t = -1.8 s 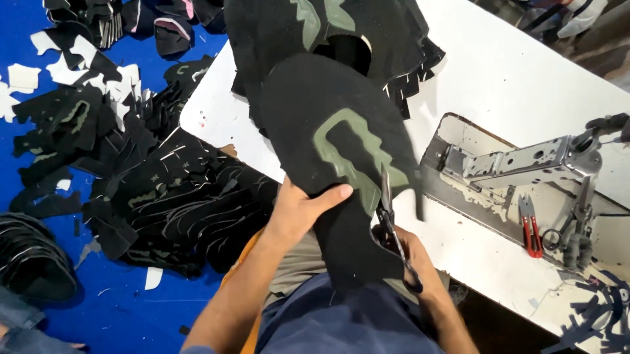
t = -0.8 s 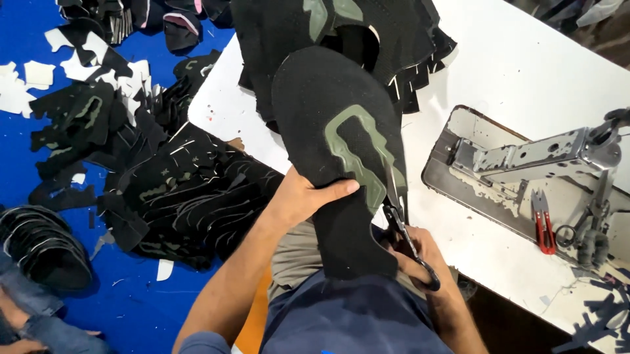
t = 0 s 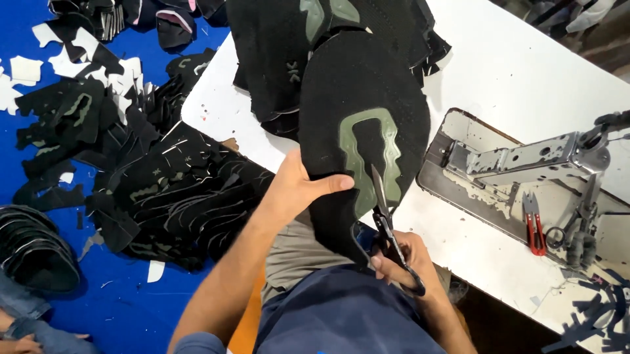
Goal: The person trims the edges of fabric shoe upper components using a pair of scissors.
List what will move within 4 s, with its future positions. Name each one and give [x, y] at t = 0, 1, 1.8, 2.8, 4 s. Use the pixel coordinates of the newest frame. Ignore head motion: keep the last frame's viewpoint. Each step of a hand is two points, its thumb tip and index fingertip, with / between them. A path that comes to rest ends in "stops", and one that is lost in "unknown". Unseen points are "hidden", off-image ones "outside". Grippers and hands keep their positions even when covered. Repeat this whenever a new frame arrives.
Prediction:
large black-handled scissors: [384, 216] [393, 217] [397, 221] [392, 214] [396, 213]
black shoe upper with green trim: [364, 148] [385, 166] [388, 171] [386, 180] [391, 191]
left hand: [349, 182]/[347, 155] [361, 187]/[366, 166] [370, 181]/[369, 150] [364, 188]/[368, 163] [373, 177]/[372, 153]
right hand: [375, 260]/[378, 259] [384, 252]/[378, 248] [374, 254]/[371, 239] [384, 258]/[388, 257] [385, 249]/[370, 232]

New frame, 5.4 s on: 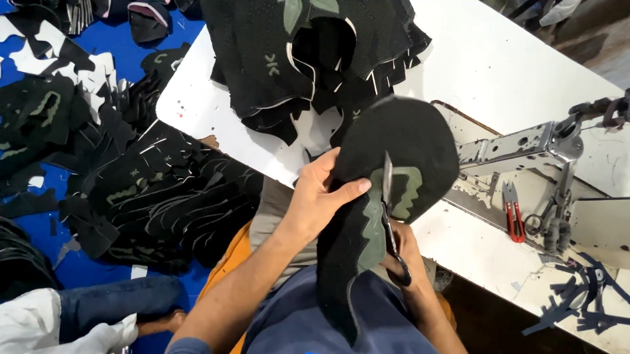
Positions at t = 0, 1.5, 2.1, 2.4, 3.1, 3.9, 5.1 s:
large black-handled scissors: [388, 211] [394, 223] [385, 222] [389, 208] [403, 198] [402, 185] [402, 184]
black shoe upper with green trim: [384, 192] [404, 177] [394, 185] [401, 166] [402, 166] [390, 154] [387, 159]
left hand: [367, 185]/[367, 158] [370, 185]/[371, 162] [358, 182]/[352, 154] [357, 182]/[353, 169] [370, 176]/[365, 149] [372, 177]/[369, 156] [370, 178]/[370, 157]
right hand: [370, 249]/[367, 231] [372, 243]/[366, 236] [372, 256]/[376, 228] [370, 254]/[366, 235] [346, 203]/[367, 174] [361, 226]/[364, 212] [366, 190]/[371, 179]

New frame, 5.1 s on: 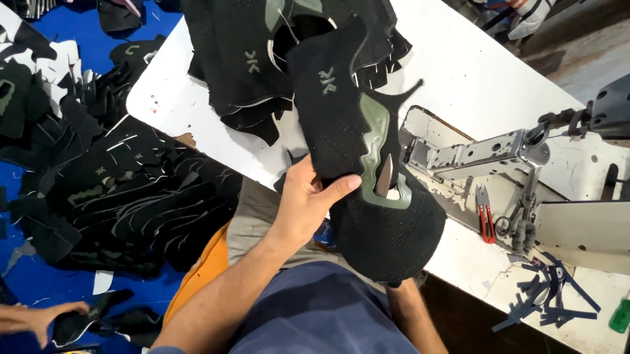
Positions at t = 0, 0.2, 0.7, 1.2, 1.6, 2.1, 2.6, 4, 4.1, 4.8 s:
large black-handled scissors: [384, 187] [381, 185] [379, 189] [391, 189] [385, 198] [387, 200] [386, 186] [376, 215] [373, 213] [359, 203]
black shoe upper with green trim: [372, 162] [370, 162] [372, 163] [372, 184] [371, 188] [369, 195] [375, 201] [364, 230] [362, 230] [337, 233]
left hand: [356, 181]/[356, 160] [355, 179]/[353, 161] [356, 178]/[356, 155] [360, 193]/[363, 180] [357, 190]/[357, 173] [358, 187]/[357, 173] [361, 191]/[364, 184] [353, 203]/[351, 191] [350, 204]/[349, 190] [335, 209]/[335, 192]
right hand: [348, 192]/[354, 182] [337, 198]/[346, 182] [338, 207]/[350, 186] [348, 229]/[357, 205] [344, 257]/[352, 239] [342, 242]/[351, 230] [354, 243]/[367, 218] [361, 248]/[362, 238] [361, 247]/[362, 239] [359, 236]/[366, 216]

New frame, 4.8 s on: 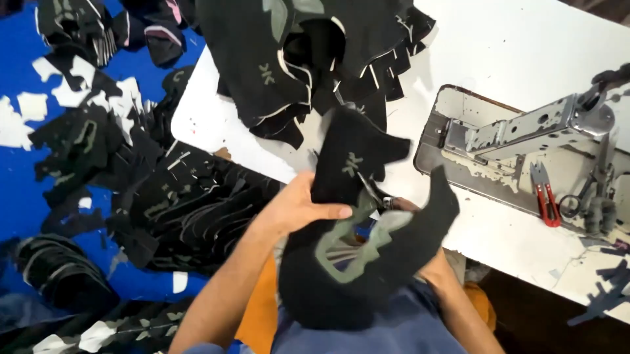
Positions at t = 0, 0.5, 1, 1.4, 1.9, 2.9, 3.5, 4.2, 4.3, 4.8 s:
large black-handled scissors: [384, 202] [379, 202] [408, 188] [433, 167] [437, 179] [366, 212] [362, 222] [374, 209] [376, 209] [372, 201]
black shoe upper with green trim: [356, 236] [370, 237] [199, 191] [13, 162] stops
black shoe upper with green trim: [290, 18] [290, 18] [290, 18] [290, 18] [286, 2] [269, 121] [280, 124] [288, 145] [287, 143] [282, 137]
left hand: [349, 213]/[350, 195] [353, 216]/[354, 198] [137, 179]/[95, 165] outside [276, 40]/[208, 31] [262, 172]/[255, 154] [284, 172]/[279, 157] [303, 186]/[300, 175] [304, 188]/[300, 175] [302, 179]/[295, 168]
right hand: [386, 236]/[392, 214] [389, 233]/[392, 211] [436, 216]/[387, 233] [472, 196]/[411, 200] [491, 213]/[411, 216] [364, 264]/[336, 245] [357, 262]/[351, 259] [343, 254]/[337, 241] [343, 253]/[339, 239] [375, 241]/[372, 228]

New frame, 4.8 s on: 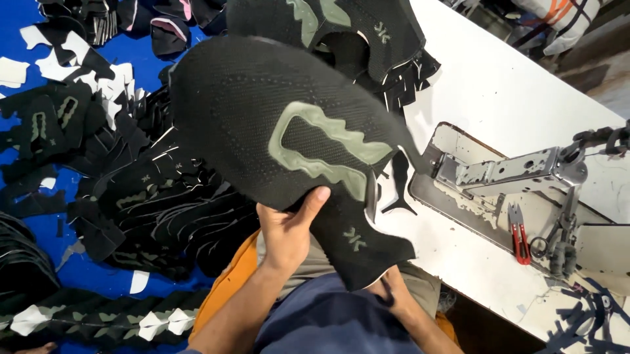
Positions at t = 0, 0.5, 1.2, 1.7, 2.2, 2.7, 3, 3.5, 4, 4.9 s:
large black-handled scissors: [372, 221] [377, 221] [377, 229] [374, 229] [376, 233] [368, 235] [372, 235] stops
black shoe upper with green trim: [310, 148] [318, 153] [337, 156] [348, 163] [347, 161] [348, 151] [352, 156] [359, 163] [352, 164] [374, 191]
left hand: [327, 190]/[321, 179] [330, 194]/[322, 181] [330, 197]/[326, 183] [336, 193]/[335, 179] [335, 197]/[336, 182] [327, 179]/[320, 158] [332, 184]/[328, 162] [337, 187]/[333, 166] [333, 189]/[331, 172] [349, 197]/[346, 165]
right hand: [371, 260]/[370, 247] [351, 259]/[348, 267] [367, 265]/[368, 246] [367, 270]/[364, 245] [364, 275]/[358, 262] [366, 280]/[360, 275] [373, 286]/[362, 279] [371, 280]/[361, 273] [360, 269]/[367, 273] [373, 279]/[367, 272]

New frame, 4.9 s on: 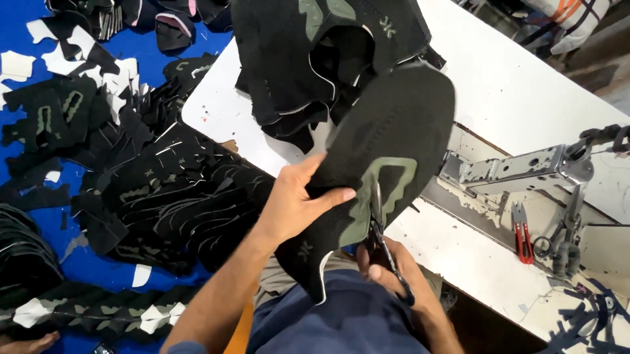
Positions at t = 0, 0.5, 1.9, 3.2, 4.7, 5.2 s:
large black-handled scissors: [377, 228] [377, 221] [380, 219] [396, 222] [398, 210] [403, 216]
black shoe upper with green trim: [376, 179] [374, 175] [378, 184] [392, 192] [387, 188] [385, 203]
left hand: [351, 190]/[348, 158] [351, 187]/[350, 159] [358, 183]/[354, 155] [378, 195]/[377, 167] [370, 178]/[372, 148] [373, 182]/[377, 158]
right hand: [373, 272]/[367, 266] [367, 263]/[372, 265] [378, 264]/[361, 262] [374, 257]/[375, 233] [386, 253]/[381, 228] [392, 261]/[387, 223]

